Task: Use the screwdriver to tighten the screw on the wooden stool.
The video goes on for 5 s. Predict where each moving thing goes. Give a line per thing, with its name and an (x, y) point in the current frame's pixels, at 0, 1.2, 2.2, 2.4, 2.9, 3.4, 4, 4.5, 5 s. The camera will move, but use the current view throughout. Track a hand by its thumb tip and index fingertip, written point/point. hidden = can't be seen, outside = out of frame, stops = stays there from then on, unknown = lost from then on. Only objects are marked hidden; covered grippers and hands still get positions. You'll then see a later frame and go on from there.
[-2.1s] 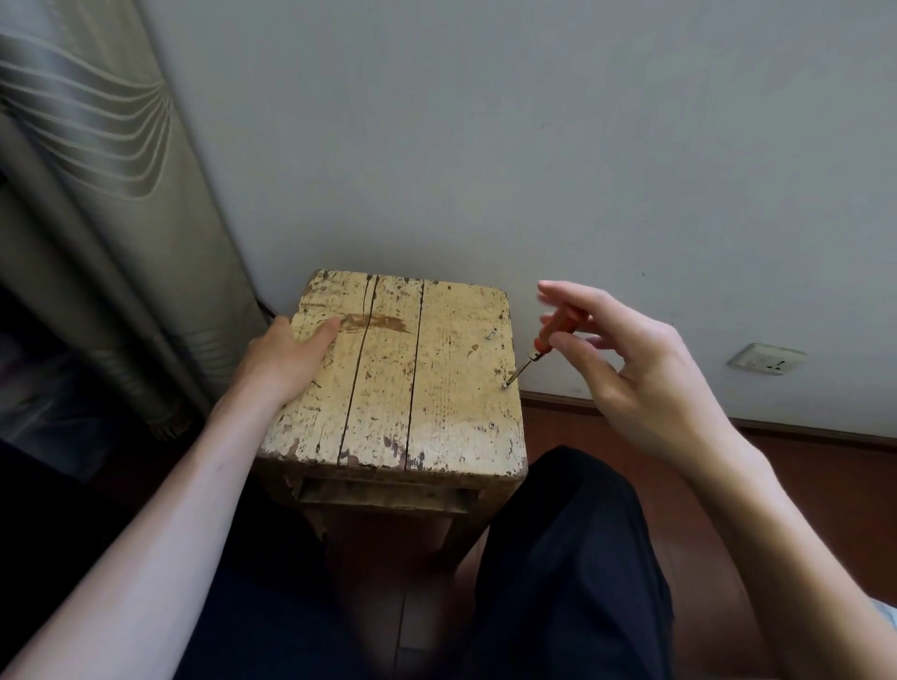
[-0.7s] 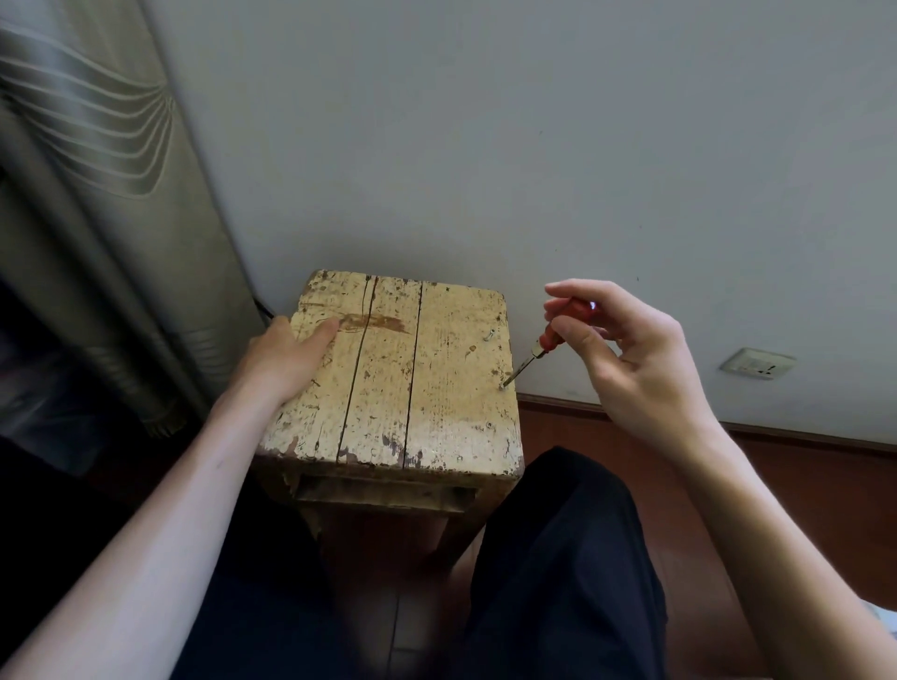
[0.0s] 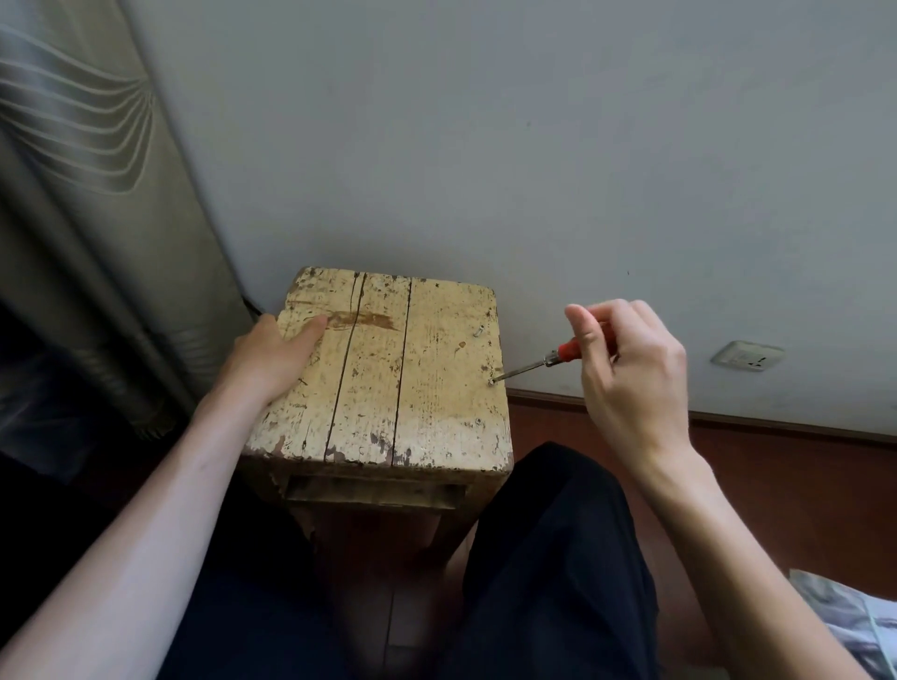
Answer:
red-handled screwdriver: (561, 355) (523, 344) (530, 349) (517, 348) (522, 342) (532, 348) (524, 340) (522, 345) (525, 348)
right hand: (582, 305)/(579, 327) (498, 322)/(540, 325) (511, 329)/(558, 339) (505, 327)/(535, 327) (502, 348)/(520, 327) (510, 331)/(554, 333) (510, 335)/(511, 324) (512, 336)/(532, 326) (520, 332)/(528, 323)

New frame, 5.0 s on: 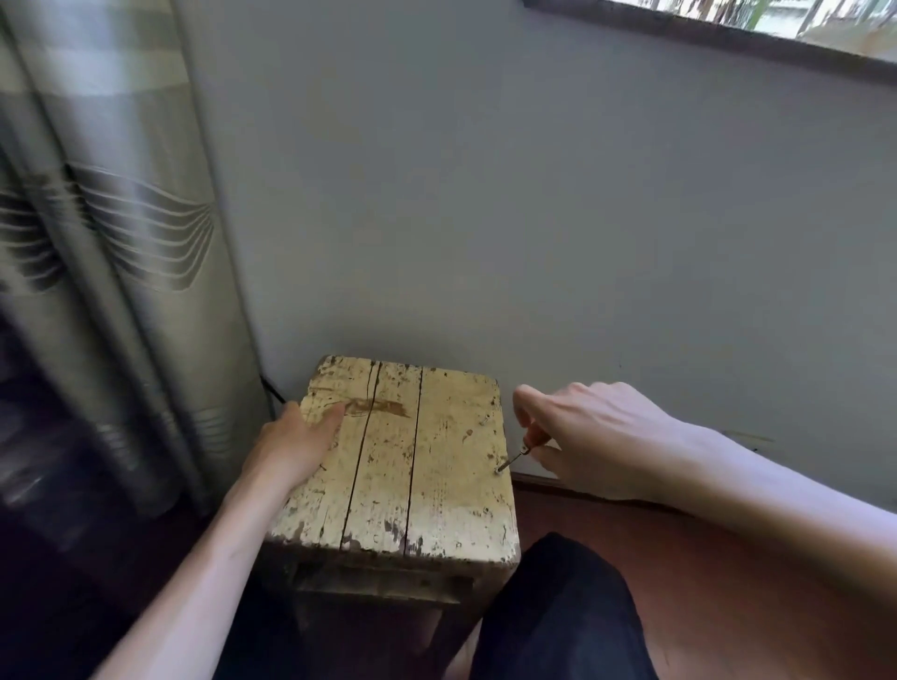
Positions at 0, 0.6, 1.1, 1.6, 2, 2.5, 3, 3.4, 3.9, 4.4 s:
right hand: (527, 430)/(534, 422) (515, 444)/(532, 427) (497, 425)/(532, 420) (515, 438)/(544, 434) (518, 418)/(552, 415) (513, 438)/(524, 432) (514, 437)/(557, 440) (540, 431)/(554, 432) (511, 440)/(545, 427) (514, 434)/(550, 430)

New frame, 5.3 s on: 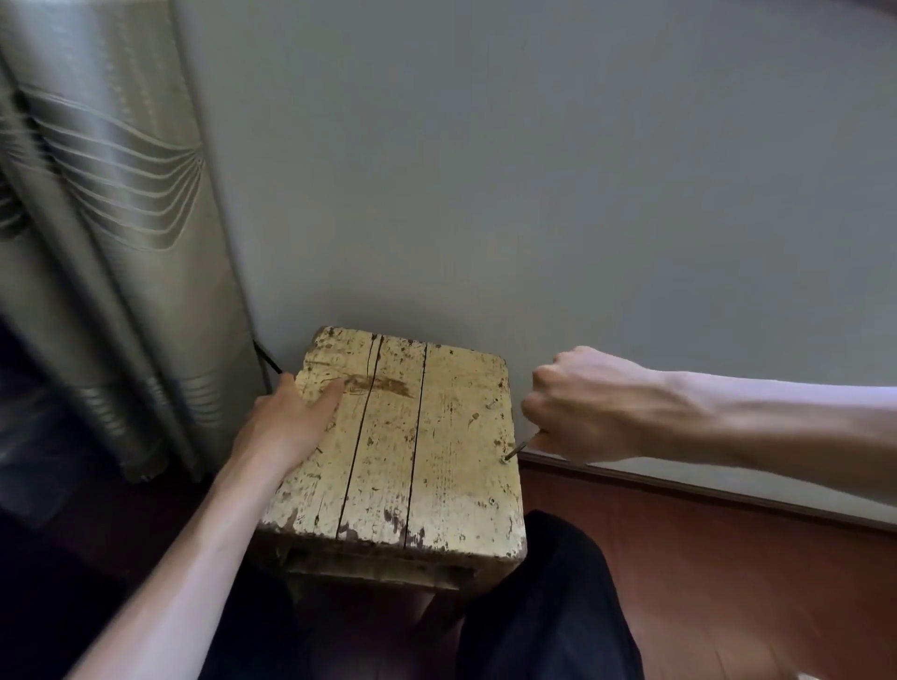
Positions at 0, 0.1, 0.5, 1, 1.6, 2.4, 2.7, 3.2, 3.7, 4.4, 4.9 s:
red-handled screwdriver: (537, 436) (531, 438) (538, 426) (540, 435) (544, 421) (540, 427) (537, 428) (538, 430) (540, 417) (539, 423) (541, 431)
right hand: (527, 425)/(573, 415) (530, 421)/(569, 410) (552, 411)/(551, 417) (534, 430)/(572, 421) (541, 426)/(556, 415) (540, 422)/(565, 417) (517, 433)/(540, 412) (529, 417)/(588, 414) (534, 426)/(548, 405) (524, 416)/(567, 416) (532, 449)/(550, 413)

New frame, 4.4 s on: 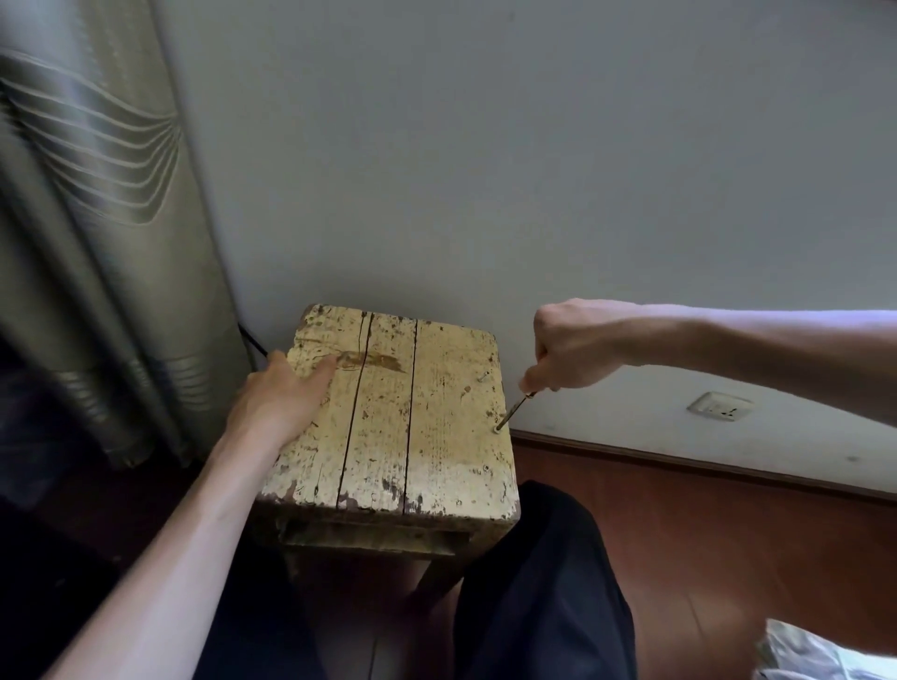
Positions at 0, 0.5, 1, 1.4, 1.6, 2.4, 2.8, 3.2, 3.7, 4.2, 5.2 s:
red-handled screwdriver: (531, 391) (534, 397) (537, 395) (538, 389) (543, 350) (536, 350) (526, 331) (526, 332) (523, 327) (529, 329) (536, 333)
right hand: (517, 384)/(557, 384) (526, 413)/(542, 381) (519, 380)/(573, 379) (533, 385)/(552, 371) (533, 348)/(562, 337) (530, 346)/(556, 337) (525, 335)/(516, 318) (512, 322)/(540, 322) (510, 294)/(566, 314) (536, 312)/(529, 308) (547, 323)/(549, 318)

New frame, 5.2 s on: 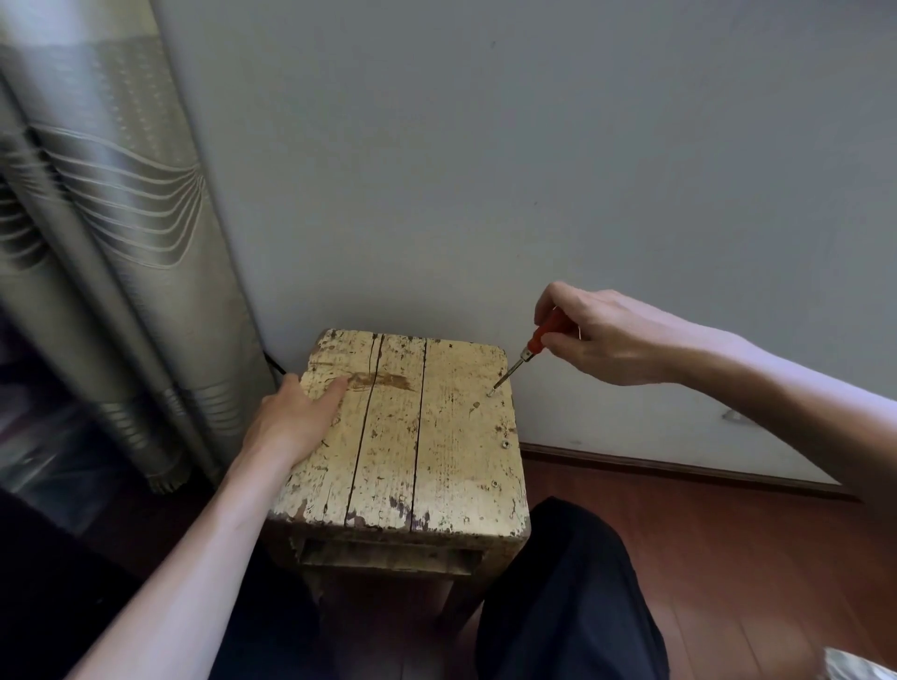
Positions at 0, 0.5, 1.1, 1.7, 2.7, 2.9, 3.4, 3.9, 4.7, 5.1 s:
right hand: (545, 335)/(548, 329) (518, 293)/(569, 340) (527, 326)/(517, 317) (515, 314)/(544, 312) (518, 338)/(559, 332) (523, 315)/(578, 344) (535, 341)/(536, 326) (523, 329)/(553, 324) (537, 348)/(533, 332) (513, 338)/(563, 342)

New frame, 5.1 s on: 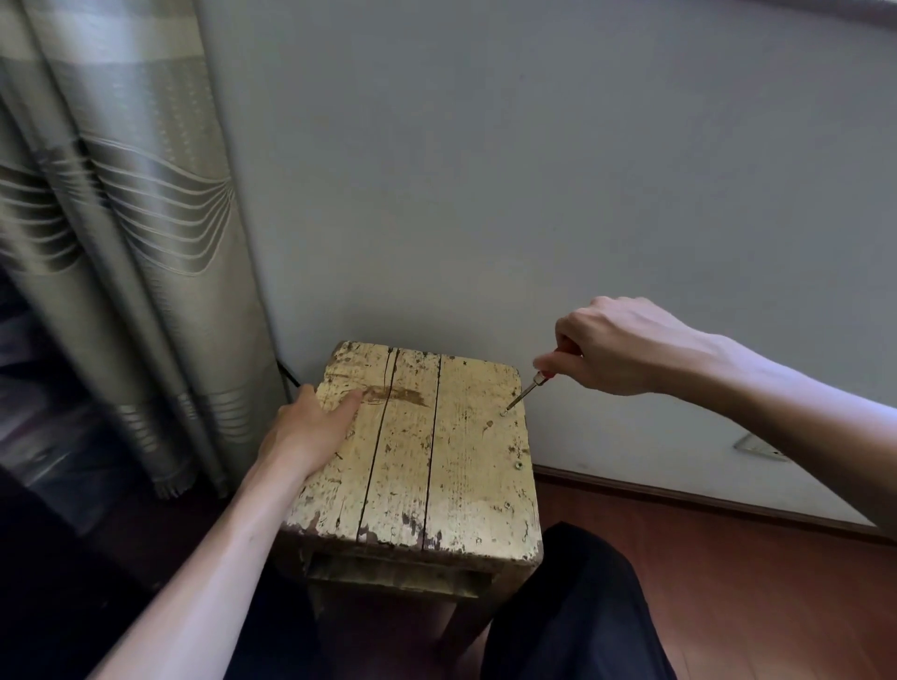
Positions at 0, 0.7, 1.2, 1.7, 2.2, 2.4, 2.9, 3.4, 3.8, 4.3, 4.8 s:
right hand: (532, 359)/(582, 365) (567, 365)/(553, 350) (554, 361)/(566, 353) (539, 344)/(562, 362) (558, 370)/(553, 351) (547, 369)/(565, 361) (548, 351)/(554, 345) (555, 358)/(540, 336) (544, 352)/(563, 339) (573, 353)/(574, 324) (573, 361)/(570, 329)

